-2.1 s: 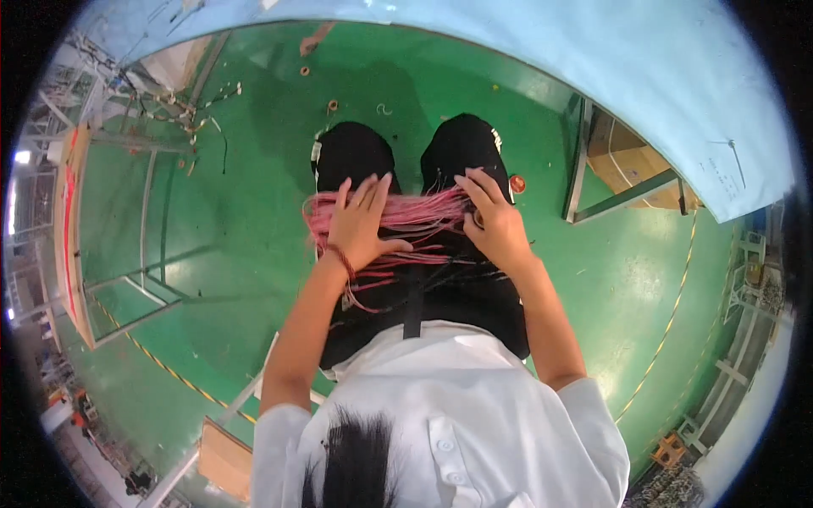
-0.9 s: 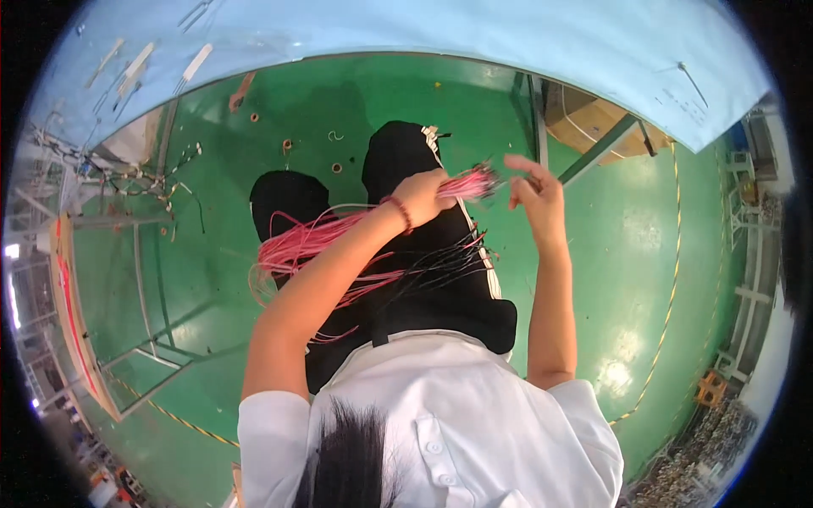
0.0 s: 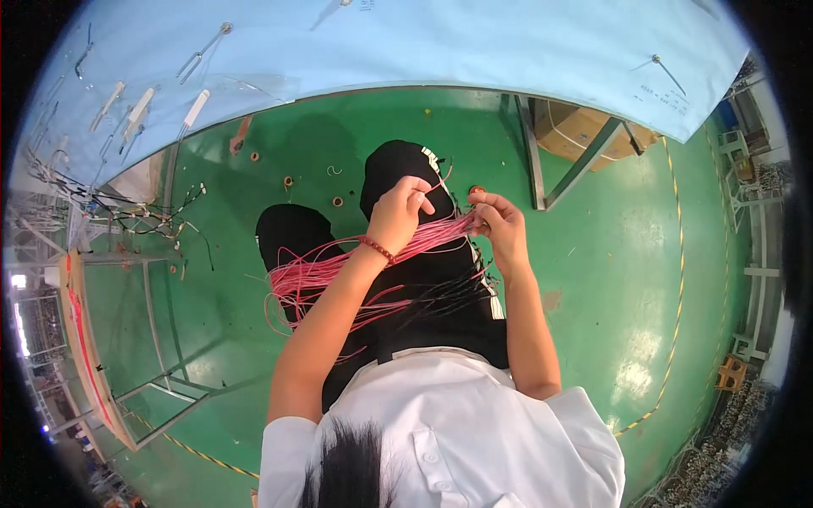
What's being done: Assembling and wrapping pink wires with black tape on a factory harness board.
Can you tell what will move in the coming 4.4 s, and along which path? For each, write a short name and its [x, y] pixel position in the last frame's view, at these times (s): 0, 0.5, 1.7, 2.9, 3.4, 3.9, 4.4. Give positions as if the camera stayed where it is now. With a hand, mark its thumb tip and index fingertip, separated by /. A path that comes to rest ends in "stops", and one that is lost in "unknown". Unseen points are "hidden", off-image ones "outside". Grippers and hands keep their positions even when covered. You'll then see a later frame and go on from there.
bundle of pink wires: [346, 264] [350, 263] [356, 267] [360, 247] stops
black tape roll: hidden hidden hidden [391, 11] [387, 7] outside outside
pink wire with black connector: [436, 187] [435, 209] [153, 260] [361, 33] [362, 19] [358, 11] [361, 10]
left hand: [422, 193]/[424, 188] [428, 214]/[423, 208] [67, 217]/[74, 204] [351, 43]/[363, 55] [350, 21]/[368, 37] [350, 15]/[369, 24] [354, 12]/[374, 20]
right hand: [480, 206]/[472, 200] [466, 208]/[457, 200] [470, 223]/[448, 202] [389, 12]/outside [381, 6]/[363, 4] outside outside

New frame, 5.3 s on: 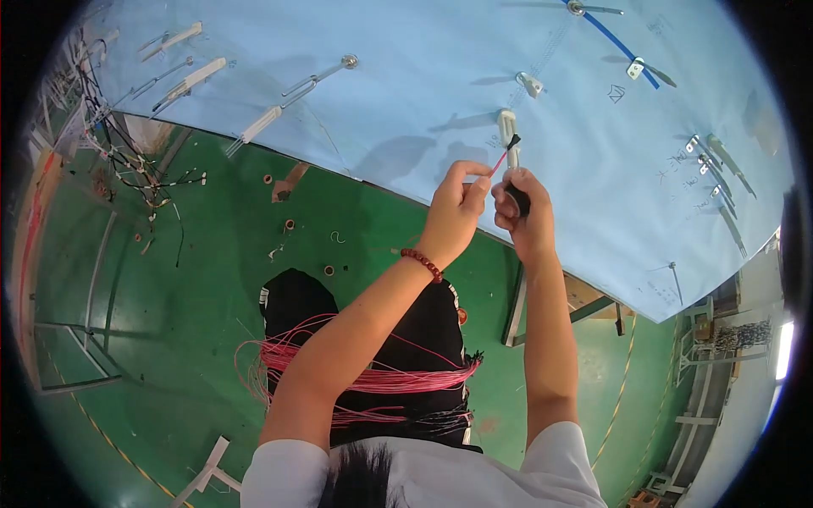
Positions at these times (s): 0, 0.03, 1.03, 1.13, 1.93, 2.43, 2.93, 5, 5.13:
black tape roll: [517, 199] [515, 197] [495, 201] [470, 206] [485, 212] [477, 212] [461, 232] [433, 282] [427, 285]
pink wire with black connector: [498, 165] [496, 166] [493, 178] [488, 178] [481, 188] [478, 185] [469, 196] [457, 224] [456, 231]
left hand: [487, 180]/[486, 177] [487, 181]/[485, 174] [468, 201]/[471, 196] [471, 198]/[477, 191] [453, 216]/[451, 215] [456, 225]/[459, 227] [427, 251]/[429, 246] [410, 296]/[409, 285] [410, 303]/[410, 293]
right hand: [521, 178]/[511, 183] [517, 175]/[507, 180] [487, 216]/[494, 205] [475, 214]/[483, 202] [482, 225]/[478, 212] [492, 192]/[468, 189] [448, 241]/[459, 234] [429, 290]/[431, 281] [430, 301]/[442, 284]

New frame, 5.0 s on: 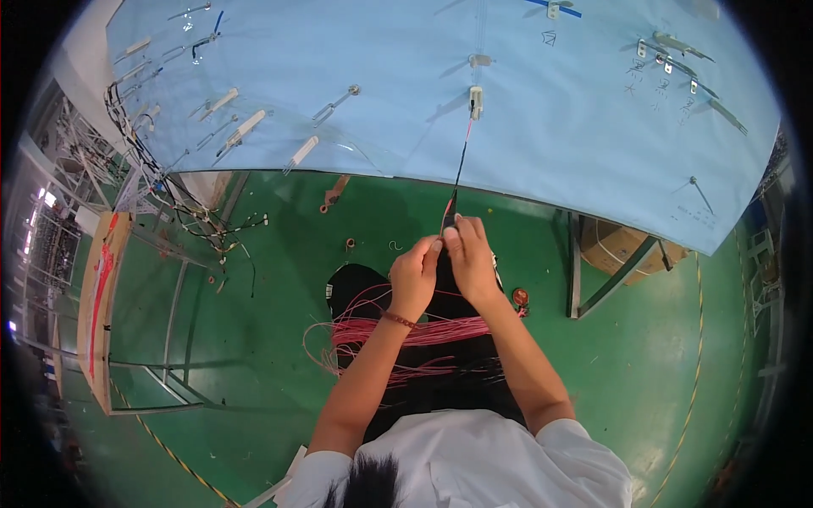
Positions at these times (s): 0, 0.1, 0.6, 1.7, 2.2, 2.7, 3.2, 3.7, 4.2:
black tape roll: [451, 225] [440, 220] [455, 238] [429, 247] [436, 246] [447, 261] [434, 258] [419, 282] [437, 291]
pink wire with black connector: [459, 178] [457, 180] [461, 185] [458, 196] [455, 197] [461, 200] [460, 203] [451, 214] [452, 217]
left hand: [438, 244]/[439, 238] [441, 250]/[441, 244] [437, 259]/[439, 255] [436, 281]/[440, 276] [434, 285]/[438, 280] [433, 284]/[437, 279] [439, 287]/[442, 283] [430, 302]/[430, 295] [425, 305]/[431, 300]
right hand: [448, 230]/[450, 226] [445, 232]/[453, 218] [457, 238]/[446, 233] [451, 245]/[437, 246] [453, 245]/[433, 227] [454, 259]/[440, 255] [461, 235]/[457, 229] [427, 290]/[427, 277] [449, 286]/[433, 289]

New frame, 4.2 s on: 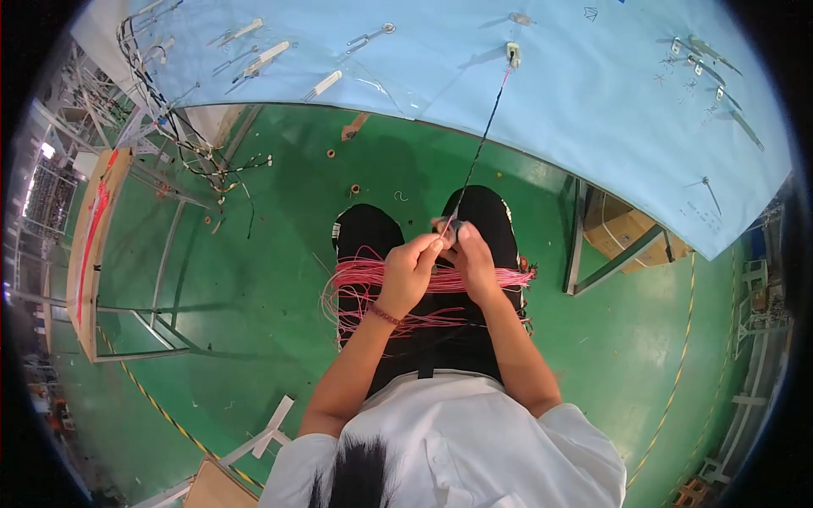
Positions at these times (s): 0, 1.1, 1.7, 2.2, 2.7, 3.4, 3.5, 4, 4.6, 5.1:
black tape roll: [452, 231] [437, 237] [428, 230] [423, 233] hidden hidden hidden hidden hidden hidden
pink wire with black connector: [476, 157] [461, 147] [454, 144] [466, 143] [459, 121] [471, 127] [455, 118] [452, 117] [464, 122] [463, 122]
left hand: [440, 244]/[444, 241] [420, 247]/[419, 242] [417, 247]/[422, 248] [423, 248]/[419, 237] [419, 244]/[417, 233] [421, 241]/[416, 235] [410, 239]/[407, 233] [401, 247]/[405, 245] [409, 242]/[407, 239] [420, 240]/[419, 237]
right hand: [465, 228]/[447, 229] [438, 247]/[437, 240] [437, 220]/[430, 213] [430, 230]/[421, 236] [397, 226]/[403, 221] [413, 247]/[418, 249] [395, 254]/[406, 251] [407, 220]/[415, 213] [398, 243]/[404, 229] [408, 236]/[414, 233]

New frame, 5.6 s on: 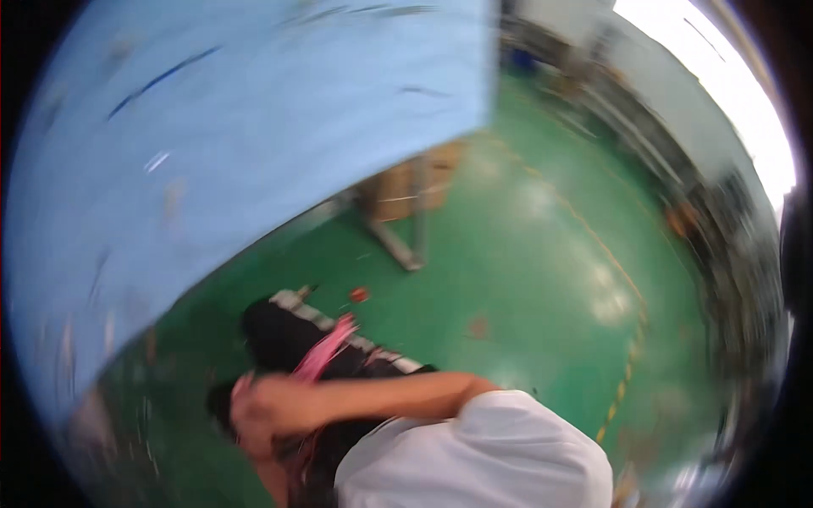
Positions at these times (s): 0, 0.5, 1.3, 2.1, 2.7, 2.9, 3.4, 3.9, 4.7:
bundle of pink wires: [313, 364] [313, 364] [313, 364] [302, 375] [284, 389] stops
pink wire with black connector: [212, 295] [233, 302] [193, 423] hidden hidden hidden hidden hidden hidden
pink wire with black connector: hidden hidden hidden hidden [324, 323] [308, 302] [308, 296] [251, 281] [204, 265]
left hand: [266, 394]/[254, 376] [240, 368]/[242, 359] [159, 428]/[148, 419] [299, 380]/[289, 386] [311, 328]/[308, 327] [298, 315]/[304, 317] [305, 311]/[316, 309] [250, 297]/[249, 285] [204, 273]/[207, 266]
right hand: [260, 441]/[254, 431] [183, 205]/[182, 200] [283, 173]/[269, 166] [338, 313]/[328, 310] [340, 301]/[334, 301] [345, 290]/[339, 289] [318, 285]/[311, 279] [265, 275]/[251, 260] [212, 255]/[198, 247]

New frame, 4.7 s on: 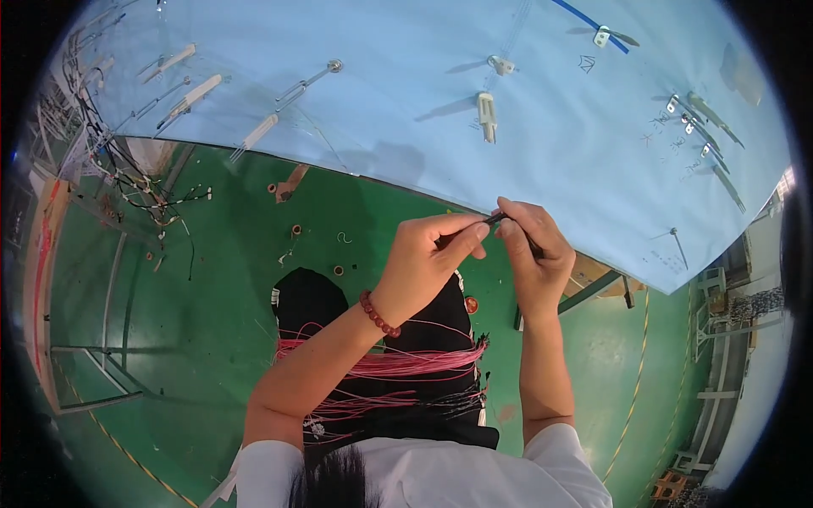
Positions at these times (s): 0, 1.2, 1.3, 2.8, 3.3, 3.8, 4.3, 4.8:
black tape roll: [528, 240] [512, 116] [510, 115] [465, 160] [472, 173] [447, 166] [464, 179] [454, 182]
pink wire with black connector: [486, 222] [486, 136] [485, 133] [471, 157] [470, 154] [471, 157] [471, 162] [468, 165]
left hand: [481, 231]/[484, 223] [480, 138]/[489, 149] [479, 134]/[487, 145] [459, 174]/[452, 150] [459, 173]/[459, 166] [451, 188]/[462, 186] [447, 200]/[455, 205] [449, 214]/[458, 216]
right hand: [506, 227]/[503, 204] [496, 116]/[490, 115] [494, 114]/[488, 113] [467, 179]/[466, 152] [473, 184]/[480, 163] [462, 193]/[460, 166] [476, 182]/[458, 182] [479, 175]/[462, 172]

